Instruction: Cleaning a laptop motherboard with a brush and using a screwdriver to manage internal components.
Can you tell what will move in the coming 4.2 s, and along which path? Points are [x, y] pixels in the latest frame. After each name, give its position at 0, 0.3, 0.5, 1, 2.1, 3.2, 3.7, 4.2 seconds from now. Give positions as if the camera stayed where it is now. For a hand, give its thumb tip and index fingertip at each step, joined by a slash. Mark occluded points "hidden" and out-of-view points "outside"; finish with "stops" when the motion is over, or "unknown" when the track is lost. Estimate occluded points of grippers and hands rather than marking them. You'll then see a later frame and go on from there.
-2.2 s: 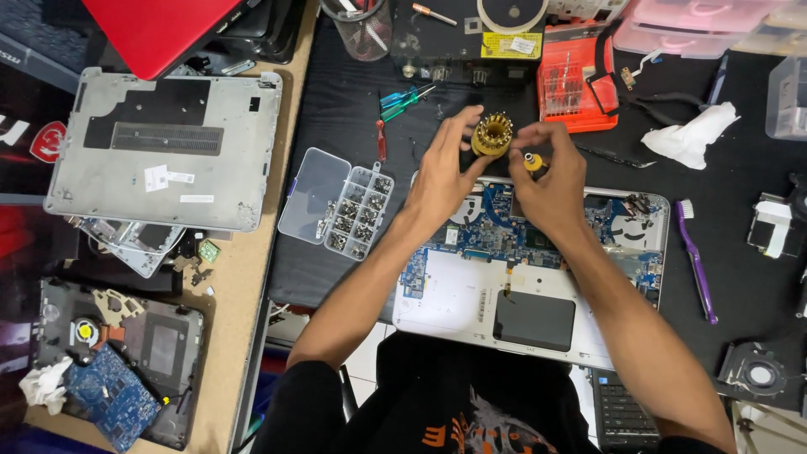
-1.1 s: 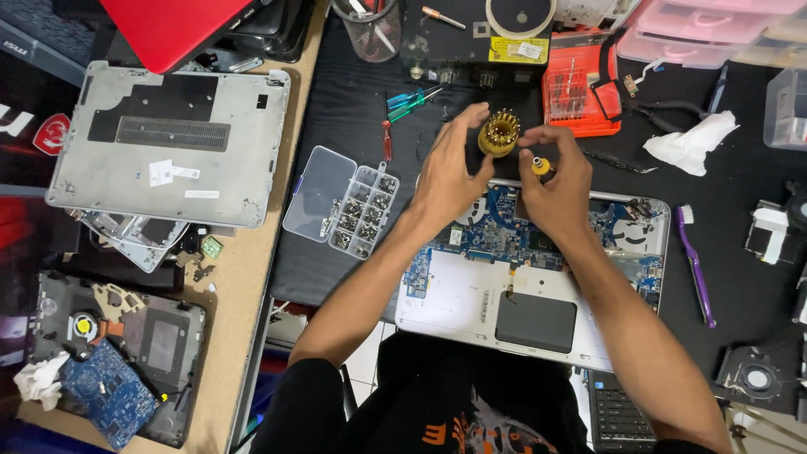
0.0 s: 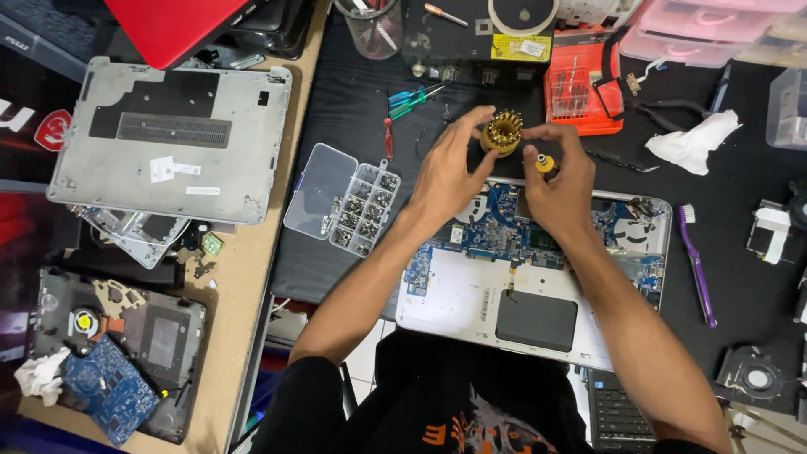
yellow and black screwdriver: [545, 164] [544, 164] [544, 164] [544, 163] [513, 183] [528, 164] stops
left hand: [494, 153]/[493, 107] [497, 155]/[492, 108] [490, 149]/[495, 110] [498, 143]/[495, 139] [493, 136]/[487, 135] [493, 131]/[496, 130] [503, 140]/[506, 140] [501, 140]/[508, 138]
right hand: [530, 147]/[530, 129] [529, 148]/[528, 124] [529, 147]/[528, 129] [531, 147]/[529, 133] [496, 164]/[501, 169] [508, 151]/[517, 163] stops

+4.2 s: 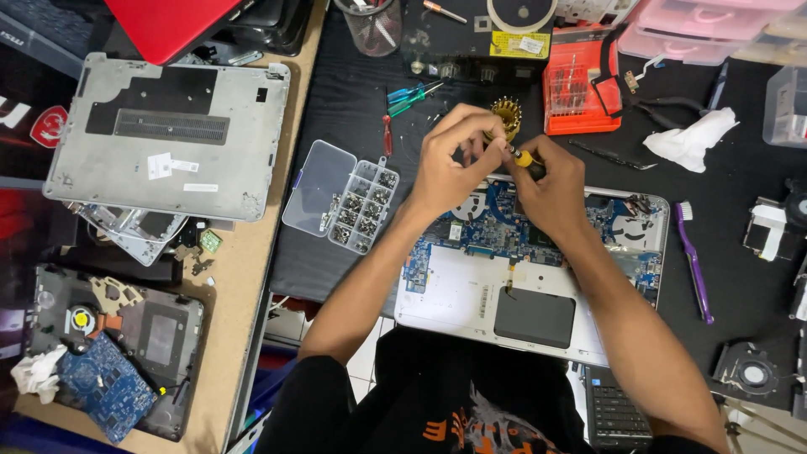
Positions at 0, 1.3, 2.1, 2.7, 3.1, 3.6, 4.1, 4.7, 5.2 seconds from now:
yellow and black screwdriver: [526, 160] [490, 184] [481, 188] [483, 180] [474, 199] hidden hidden hidden hidden
left hand: [501, 137]/[508, 134] [456, 202]/[458, 190] [454, 206]/[462, 191] [454, 207]/[462, 192] [453, 211]/[465, 195] [449, 211]/[457, 193] [447, 198]/[457, 192] [451, 210]/[451, 197] [450, 204]/[450, 196]
right hand: [507, 152]/[514, 165] [484, 199]/[515, 160] [471, 204]/[500, 172] [467, 193]/[499, 159] [459, 213]/[474, 193] [453, 208]/[456, 190] [469, 218]/[459, 213] [471, 224]/[452, 220] [464, 225]/[451, 221]

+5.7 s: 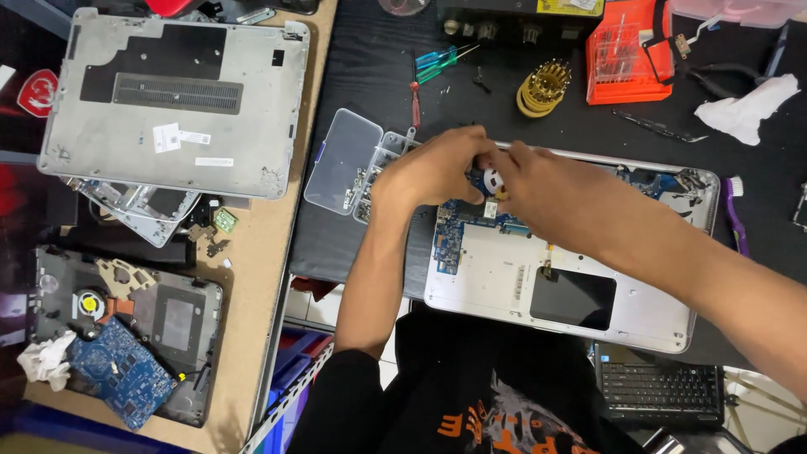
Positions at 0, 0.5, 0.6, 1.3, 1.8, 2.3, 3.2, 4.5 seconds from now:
yellow and black screwdriver: [501, 193] hidden hidden hidden [533, 188] [560, 176] [570, 177] [552, 183]
left hand: [479, 202]/[484, 173] [479, 205]/[490, 174] [484, 203]/[489, 175] [480, 202]/[487, 175] [480, 201]/[498, 171] [517, 181]/[509, 186] [495, 175]/[514, 173] [373, 140]/[353, 77]
right hand: [515, 198]/[498, 192] [518, 194]/[511, 185] [503, 201]/[483, 190] [512, 203]/[491, 199] [521, 195]/[526, 184] [556, 172]/[543, 168] [579, 166]/[570, 173] [560, 178]/[553, 181]

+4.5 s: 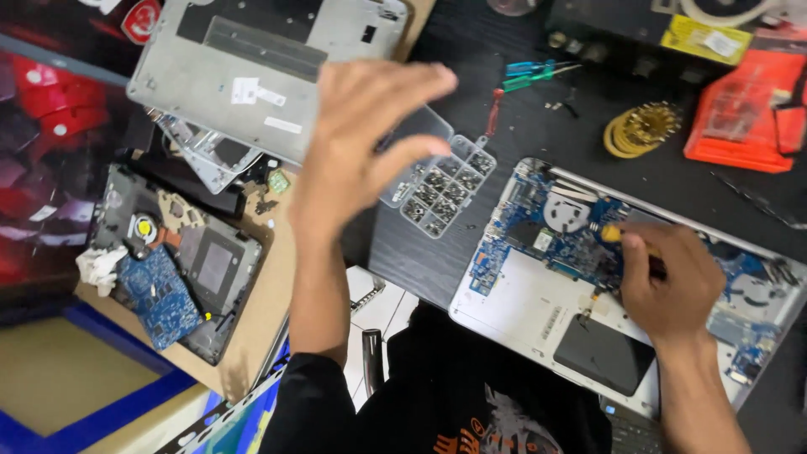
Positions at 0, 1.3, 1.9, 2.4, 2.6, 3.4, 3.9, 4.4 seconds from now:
yellow and black screwdriver: [620, 236] [643, 217] [636, 219] [633, 219] [631, 218] stops
left hand: [451, 156]/[448, 86] [526, 251]/[552, 222] [527, 246]/[543, 227] [541, 241]/[544, 231] [545, 243]/[548, 231] [555, 245]/[554, 231] [558, 244]/[556, 234] [562, 238]/[556, 227]
right hand: [632, 234]/[622, 233] [663, 215]/[649, 209] [653, 215]/[642, 209] [652, 218]/[640, 212] [655, 216]/[640, 212] [648, 218]/[642, 215] stops

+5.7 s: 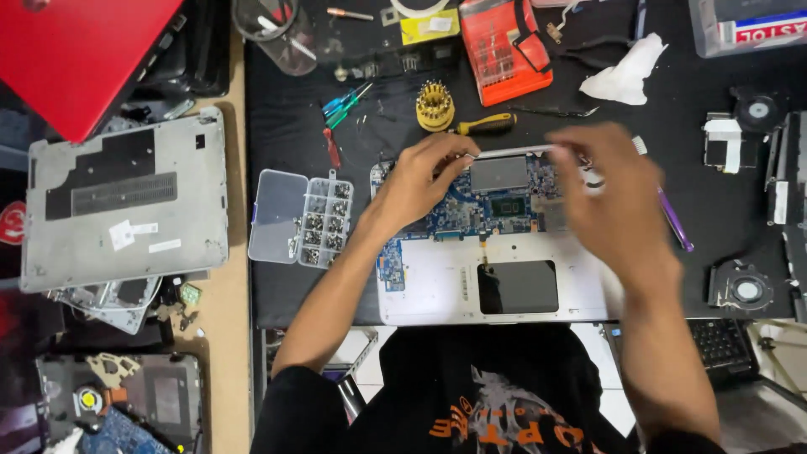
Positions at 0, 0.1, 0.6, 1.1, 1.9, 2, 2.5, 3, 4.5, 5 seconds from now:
purple toothbrush: [668, 212] [648, 176] [687, 177] [604, 169] [476, 158] [457, 195] [485, 167] [493, 136] hidden [443, 208]
left hand: [468, 161]/[478, 152] [465, 160]/[476, 152] [456, 157]/[462, 150] [431, 135]/[437, 127] [417, 134]/[422, 124] [409, 134]/[416, 123] [410, 135]/[416, 125] [410, 136]/[416, 124] [417, 144]/[414, 136] [405, 138]/[409, 131]
right hand: [557, 152]/[554, 141] [648, 157]/[642, 160] [696, 190]/[702, 190] [481, 184]/[479, 190] [467, 149]/[474, 154] [446, 196]/[449, 195] [465, 157]/[476, 158] [483, 127]/[496, 126] [469, 155]/[466, 168] [431, 204]/[438, 200]

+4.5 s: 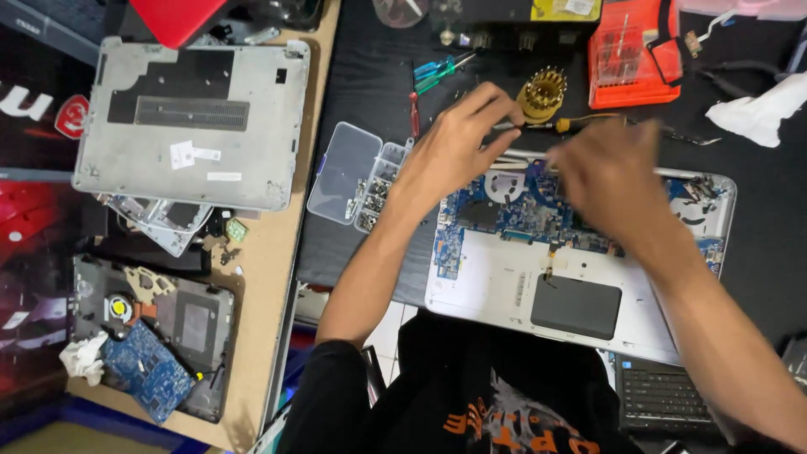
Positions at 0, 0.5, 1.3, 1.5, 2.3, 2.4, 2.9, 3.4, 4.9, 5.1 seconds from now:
purple toothbrush: hidden [508, 203] [530, 154] [484, 192] [503, 198] [478, 243] [519, 198] [522, 208] [509, 192] [496, 194]
left hand: [517, 131]/[519, 122] [505, 122]/[516, 116] [504, 114]/[508, 117] [506, 114]/[510, 116] [505, 128]/[509, 121] [505, 130]/[507, 127] [511, 125]/[520, 115] [514, 124]/[520, 119] [515, 119]/[523, 112] [515, 117]/[522, 112]
right hand: [563, 156]/[555, 169] [507, 198]/[515, 195] [515, 150]/[528, 155] [480, 184]/[491, 188] [502, 185]/[517, 188] [479, 239]/[484, 242] [514, 193]/[531, 197] [515, 204]/[529, 208] [507, 179]/[519, 186] [491, 181]/[506, 186]

